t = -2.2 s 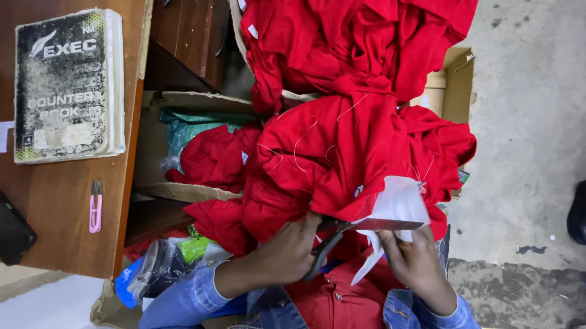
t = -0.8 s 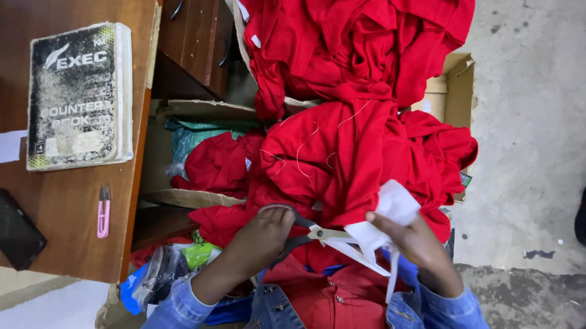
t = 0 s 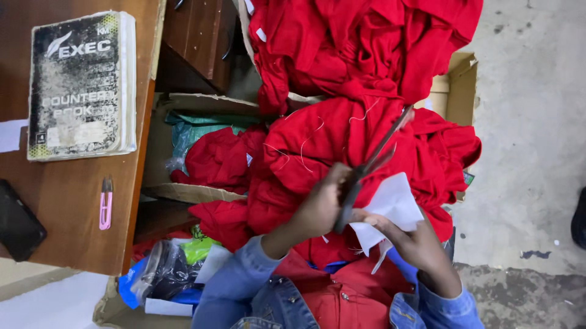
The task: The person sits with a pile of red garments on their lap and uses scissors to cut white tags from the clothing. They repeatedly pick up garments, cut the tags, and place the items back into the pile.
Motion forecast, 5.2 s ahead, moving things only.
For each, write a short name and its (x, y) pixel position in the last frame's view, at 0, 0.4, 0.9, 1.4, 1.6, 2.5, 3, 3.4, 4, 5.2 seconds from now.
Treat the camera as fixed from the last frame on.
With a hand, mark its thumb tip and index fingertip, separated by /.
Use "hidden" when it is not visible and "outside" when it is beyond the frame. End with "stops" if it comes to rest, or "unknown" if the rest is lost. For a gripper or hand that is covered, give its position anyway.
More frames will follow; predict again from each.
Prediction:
large black-handled scissors: (363, 171) (357, 156) (322, 238) (338, 225) (339, 221) (343, 219) (329, 216) (327, 197) (272, 90) (214, 111)
red polo shirt: (343, 160) (345, 157) (350, 151) (340, 158) (340, 157) (340, 153) (339, 155) (342, 153) (347, 135) (324, 164)
white backing sheet: (388, 210) (393, 204) (417, 202) (408, 209) (408, 211) (382, 222) (359, 226) (350, 231) (427, 212) (386, 191)
left hand: (371, 219)/(358, 181) (355, 187)/(347, 173) (297, 264)/(295, 247) (304, 253)/(305, 238) (301, 245)/(305, 232) (303, 243)/(307, 230) (291, 240)/(295, 231) (314, 229)/(306, 219) (293, 107)/(276, 77) (210, 125)/(199, 126)
right hand: (376, 223)/(374, 221) (383, 210)/(383, 211) (409, 205)/(409, 211) (395, 215)/(400, 217) (400, 222)/(390, 217) (370, 233)/(367, 220) (345, 222)/(342, 212) (339, 231)/(331, 223) (412, 214)/(417, 206) (378, 191)/(410, 202)

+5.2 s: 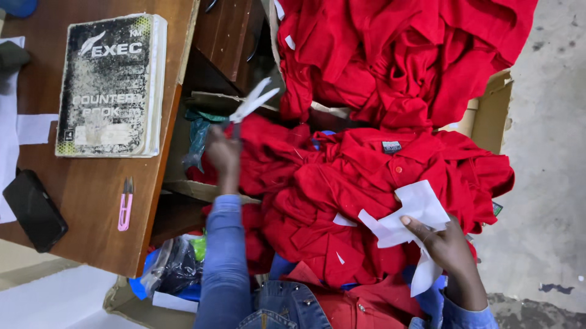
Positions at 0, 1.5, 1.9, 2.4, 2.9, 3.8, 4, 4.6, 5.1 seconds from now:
large black-handled scissors: (237, 117) (282, 133) (295, 129) (361, 166) (313, 166) (397, 208) (368, 197) (328, 172) (342, 178)
red polo shirt: (343, 178) (363, 183) (371, 180) (371, 183) (371, 199) (376, 194) (412, 199) (377, 200) (401, 206)
white backing sheet: (412, 221) (562, 203) (490, 203) hidden hidden hidden hidden hidden hidden
left hand: (232, 130)/(222, 131) (295, 159)/(284, 153) (309, 159)/(298, 153) (356, 202)/(349, 192) (334, 201)/(323, 175) (408, 274)/(415, 236) (382, 248)/(386, 231) (354, 219)/(342, 194) (353, 205)/(343, 197)
right hand: (404, 220)/(437, 236) (559, 196)/(559, 197) (498, 195)/(490, 207) (512, 177)/(514, 166) (366, 269)/(356, 255) (391, 215)/(384, 213) (401, 236)/(391, 227) (396, 233)/(376, 220) (439, 186)/(436, 188)

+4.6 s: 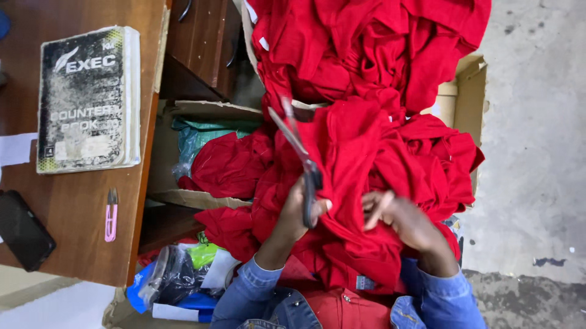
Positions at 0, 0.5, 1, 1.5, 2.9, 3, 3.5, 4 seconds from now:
large black-handled scissors: (308, 164) (321, 167) (262, 162) (303, 171) (348, 199) (324, 199) (304, 165) (317, 175)
red polo shirt: (357, 187) (381, 191) (358, 188) (368, 188) (373, 177) (373, 179) (375, 179) (364, 181)
white backing sheet with blue stitching: hidden hidden hidden hidden (365, 224) (361, 224) (339, 237) (388, 186)
left hand: (336, 207)/(323, 184) (333, 193)/(323, 186) (279, 184)/(258, 182) (321, 221)/(324, 197) (352, 231)/(337, 210) (345, 226)/(330, 209) (326, 204)/(320, 195) (319, 208)/(310, 202)
right hand: (376, 217)/(358, 207) (414, 168)/(413, 171) (441, 207)/(424, 180) (321, 254)/(317, 224) (367, 217)/(364, 200) (365, 216)/(361, 206) (348, 256)/(347, 245) (401, 202)/(390, 180)

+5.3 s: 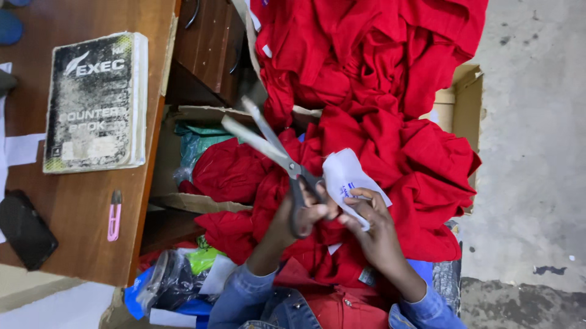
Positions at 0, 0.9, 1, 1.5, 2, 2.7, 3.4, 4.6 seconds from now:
large black-handled scissors: (292, 167) (324, 164) (338, 200) (333, 233) (348, 213) (349, 212) (346, 215) (326, 228)
red polo shirt: (371, 178) (361, 185) (361, 185) (361, 186) (357, 178) (356, 170) (360, 172) (365, 169)
white backing sheet with blue stitching: (352, 186) (382, 165) (386, 162) (392, 163) (388, 172) (383, 181) (391, 195) (371, 207)
left hand: (332, 212)/(333, 203) (345, 210)/(342, 202) (336, 242)/(334, 236) (325, 271)/(314, 266) (335, 251)/(332, 244) (328, 242)/(333, 227) (313, 238)/(314, 229) (307, 252)/(301, 241)
right hand: (345, 218)/(344, 204) (387, 175)/(382, 170) (390, 174)/(385, 171) (395, 174)/(389, 174) (385, 191)/(376, 185) (375, 203)/(375, 225) (388, 218)/(388, 207) (364, 206)/(366, 195)

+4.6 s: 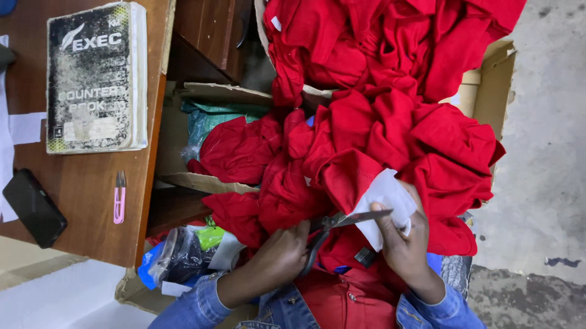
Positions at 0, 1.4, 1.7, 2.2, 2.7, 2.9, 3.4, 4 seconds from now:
large black-handled scissors: (334, 221) (334, 224) (331, 232) (318, 234) (329, 150) (320, 147) (319, 196) (315, 227)
white backing sheet with blue stitching: (385, 206) (380, 218) (373, 215) (384, 193) (355, 200) (372, 201) (371, 193) (365, 200)
left hand: (314, 246)/(308, 233) (309, 247)/(303, 235) (288, 247)/(294, 233) (294, 262)/(289, 253) (341, 193)/(324, 170) (340, 177)/(337, 173) (315, 234)/(312, 233) (301, 257)/(300, 247)
right hand: (377, 205)/(380, 192) (381, 215)/(376, 210) (400, 228)/(374, 210) (379, 182)/(377, 178) (350, 194)/(352, 195) (368, 194)/(367, 191) (366, 186)/(366, 186) (361, 189)/(360, 189)

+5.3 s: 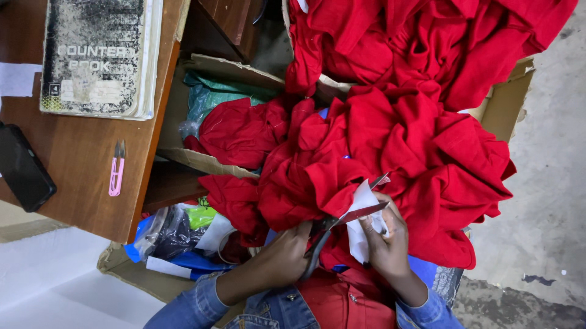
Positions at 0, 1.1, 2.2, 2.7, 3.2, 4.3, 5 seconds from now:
large black-handled scissors: (335, 222) (336, 237) (312, 234) (313, 234) (327, 227) (213, 88) (292, 117)
red polo shirt: (385, 164) (391, 168) (379, 173) (378, 171) (383, 169) (349, 142) (357, 137)
white backing sheet with blue stitching: (364, 219) (368, 229) (342, 236) (344, 238) (344, 243) (410, 227) (400, 218)
left hand: (315, 249)/(311, 241) (303, 249)/(303, 234) (284, 269)/(286, 248) (287, 262)/(284, 253) (298, 252)/(295, 240) (196, 121)/(179, 102) (303, 141)/(289, 128)
right hand: (365, 214)/(362, 204) (372, 204)/(358, 207) (345, 221)/(341, 223) (345, 226)/(343, 226) (345, 230)/(346, 234) (404, 211)/(407, 213) (395, 203)/(399, 205)

